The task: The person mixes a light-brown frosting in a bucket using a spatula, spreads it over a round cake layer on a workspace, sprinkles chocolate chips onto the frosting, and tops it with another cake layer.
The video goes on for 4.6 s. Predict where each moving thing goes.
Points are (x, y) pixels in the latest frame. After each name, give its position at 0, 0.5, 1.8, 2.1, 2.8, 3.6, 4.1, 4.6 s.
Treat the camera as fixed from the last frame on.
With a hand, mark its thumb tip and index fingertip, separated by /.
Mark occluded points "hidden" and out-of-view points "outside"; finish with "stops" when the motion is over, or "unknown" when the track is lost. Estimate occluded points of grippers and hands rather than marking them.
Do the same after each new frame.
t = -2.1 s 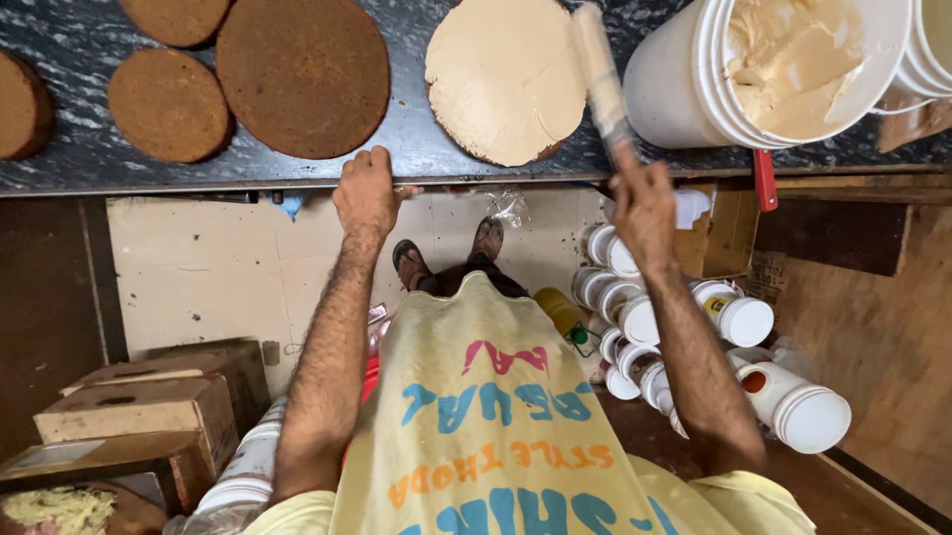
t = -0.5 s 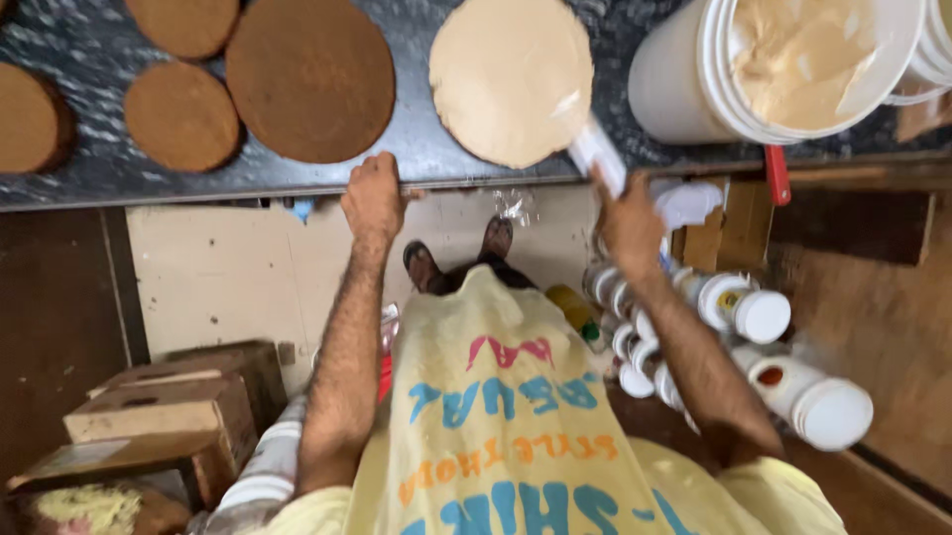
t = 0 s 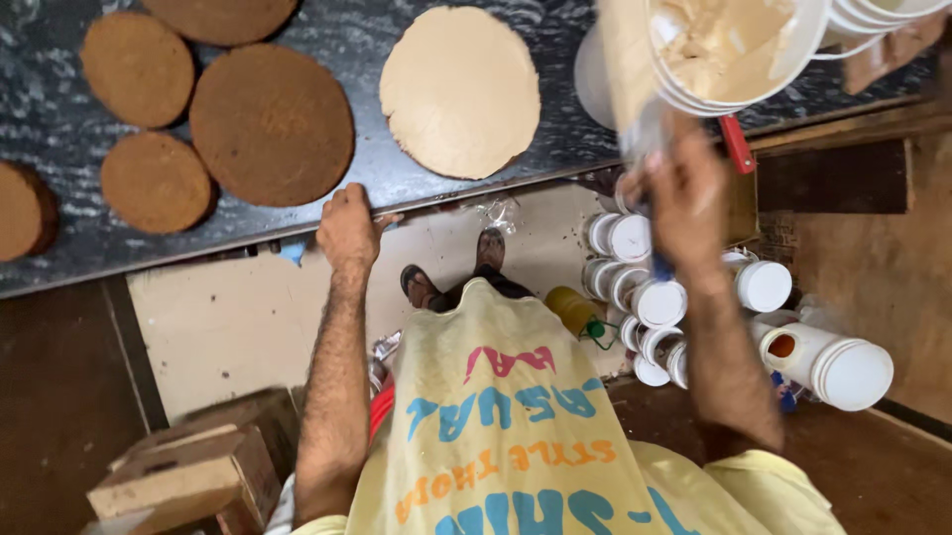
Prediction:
blue-handled icing spatula: (637, 107) hidden (745, 33) stops
handful of chocolate chips: hidden hidden hidden hidden hidden (594, 214) (475, 93) (509, 149)
left hand: (398, 219)/(359, 198) (402, 213)/(365, 197) (384, 234)/(345, 218) (384, 234)/(346, 216) (384, 241)/(346, 228) (397, 236)/(360, 212) (385, 228)/(370, 214) (382, 222)/(374, 213)

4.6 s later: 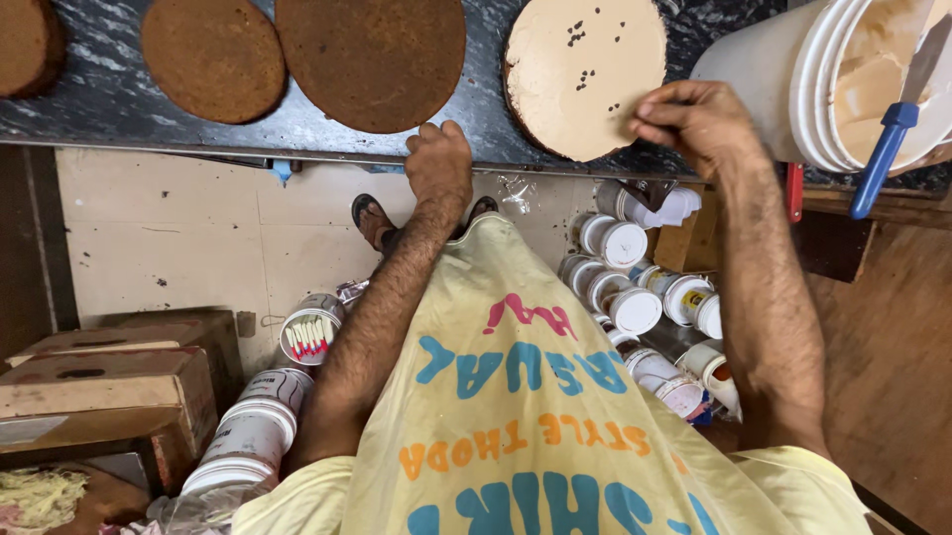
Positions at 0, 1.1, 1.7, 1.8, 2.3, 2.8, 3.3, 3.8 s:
handful of chocolate chips: (640, 117) (658, 18) (650, 69) (648, 62) (660, 73) (620, 136) (614, 116) (639, 127)
right hand: (651, 103)/(645, 94) (667, 0)/outside (656, 59)/(651, 55) (662, 51)/(658, 48) (679, 59)/(678, 52) (634, 130)/(625, 121) (623, 106)/(620, 99) (653, 121)/(644, 111)

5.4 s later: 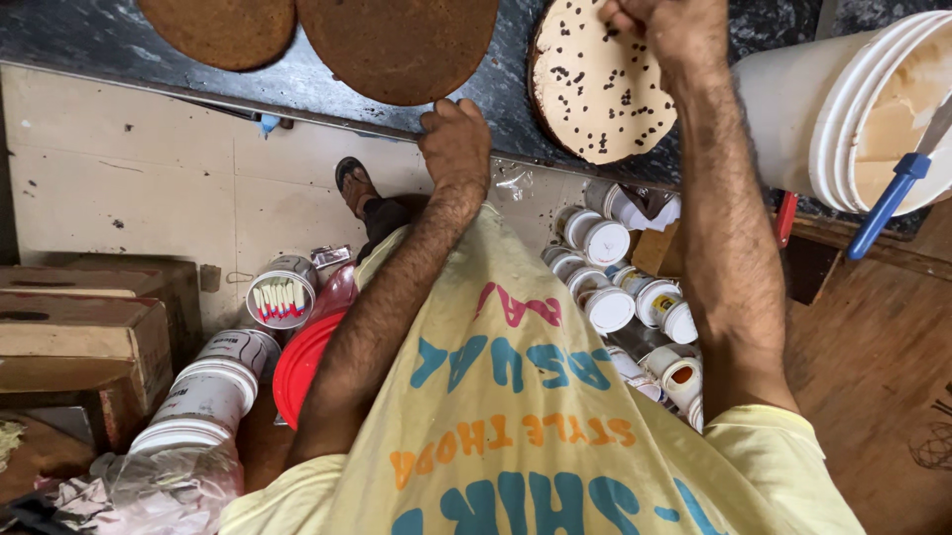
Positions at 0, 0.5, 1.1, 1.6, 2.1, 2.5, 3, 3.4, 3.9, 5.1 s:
handful of chocolate chips: (613, 21) (596, 84) stops
left hand: (458, 136)/(455, 127) (457, 128)/(454, 126) (455, 128)/(452, 124) (452, 123)/(449, 122) (461, 161)/(448, 131) (448, 159)/(450, 131) (440, 157)/(436, 125) (461, 170)/(446, 129) (456, 160)/(447, 127) (444, 132)/(443, 131)

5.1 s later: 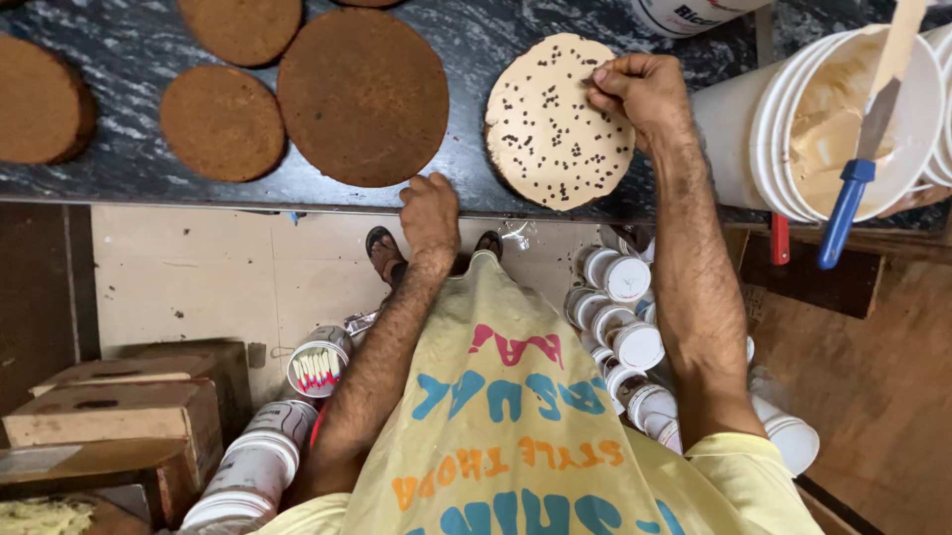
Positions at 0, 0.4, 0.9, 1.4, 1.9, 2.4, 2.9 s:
left hand: (433, 194)/(432, 193) (433, 197)/(432, 192) (434, 201)/(432, 194) (429, 201)/(428, 196) (493, 240)/(467, 184) (564, 307)/(564, 240) (527, 277)/(511, 231)
right hand: (599, 77)/(595, 76) (559, 72)/(553, 66) (555, 164)/(541, 164) (624, 174)/(621, 171) (602, 233)/(595, 228) (563, 251)/(554, 247) (671, 231)/(677, 220)

